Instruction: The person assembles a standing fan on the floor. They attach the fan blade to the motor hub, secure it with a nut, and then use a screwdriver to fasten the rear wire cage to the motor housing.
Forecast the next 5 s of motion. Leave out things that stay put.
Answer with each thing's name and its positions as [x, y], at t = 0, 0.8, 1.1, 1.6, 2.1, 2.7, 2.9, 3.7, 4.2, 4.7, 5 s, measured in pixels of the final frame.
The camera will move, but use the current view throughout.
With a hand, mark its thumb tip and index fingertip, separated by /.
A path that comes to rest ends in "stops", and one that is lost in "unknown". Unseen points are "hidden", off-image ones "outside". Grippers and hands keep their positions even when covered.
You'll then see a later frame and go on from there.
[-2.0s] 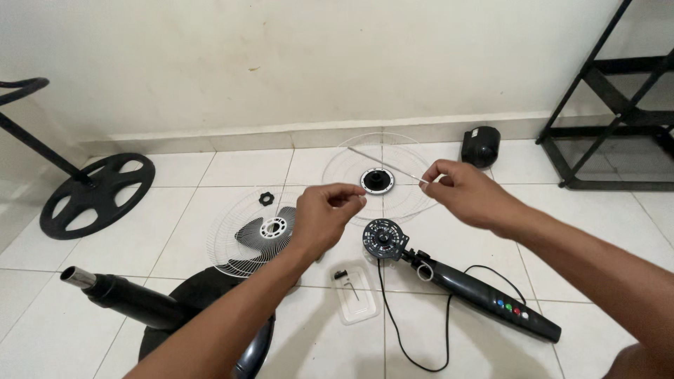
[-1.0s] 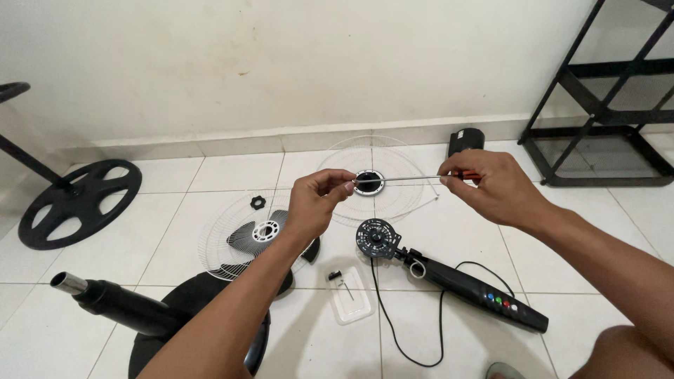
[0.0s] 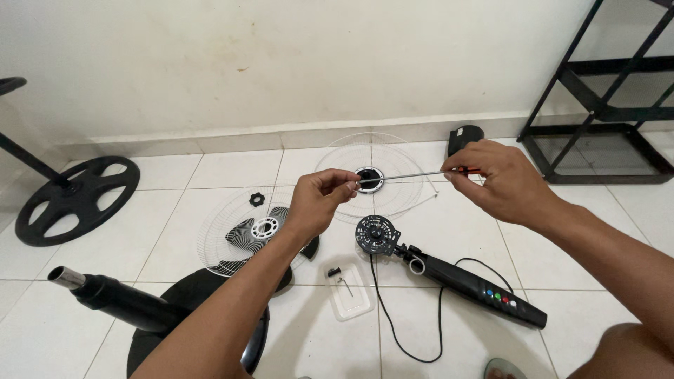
screwdriver with red and black handle: [430, 174] [428, 182] [411, 179] [412, 219] [416, 216] [420, 215] [420, 215] [398, 231] [397, 223] stops
left hand: [353, 185]/[358, 180] [361, 200]/[365, 189] [356, 197]/[356, 192] [356, 239]/[355, 234] [364, 244]/[364, 239] [364, 248]/[364, 240] [361, 247]/[363, 239] [357, 245]/[354, 245] stops
right hand: [448, 176]/[448, 171] [444, 182]/[442, 178] [425, 180]/[424, 177] [421, 221]/[423, 226] [426, 218]/[427, 224] [428, 217]/[430, 223] [428, 216]/[431, 222] [407, 233]/[410, 230] [405, 225]/[407, 223] stops

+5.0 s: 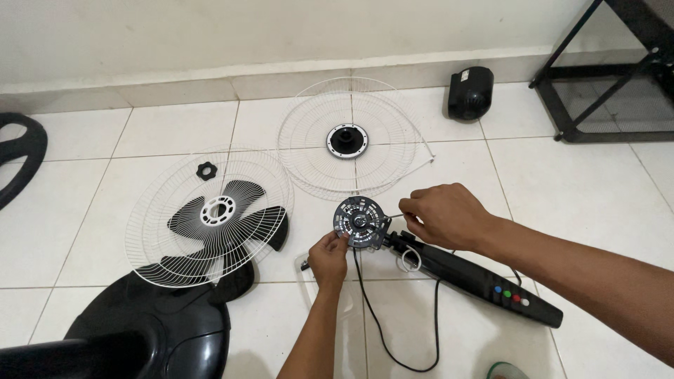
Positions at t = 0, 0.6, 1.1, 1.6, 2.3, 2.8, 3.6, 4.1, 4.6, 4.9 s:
screwdriver with red and black handle: [400, 216] [385, 223] [381, 225] [380, 226] [378, 226] [361, 222] [361, 222] [359, 222] stops
right hand: [409, 220]/[411, 215] [397, 230]/[402, 226] [395, 231]/[397, 225] [392, 233]/[394, 226] [390, 232]/[394, 226] [369, 223]/[363, 211] [365, 214]/[377, 199] [359, 212]/[363, 197] [345, 215]/[362, 197] [348, 219]/[364, 203]

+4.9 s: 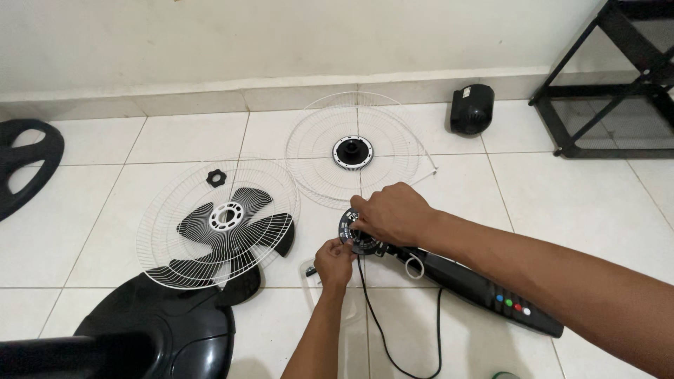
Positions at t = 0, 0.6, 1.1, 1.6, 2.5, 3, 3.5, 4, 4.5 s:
right hand: [353, 227]/[368, 211] [351, 224]/[365, 209] [360, 224]/[366, 201] [357, 227]/[371, 210] [357, 236]/[364, 216] [362, 235]/[360, 219] [367, 236]/[360, 217] [358, 232]/[362, 211] [361, 228]/[377, 215]

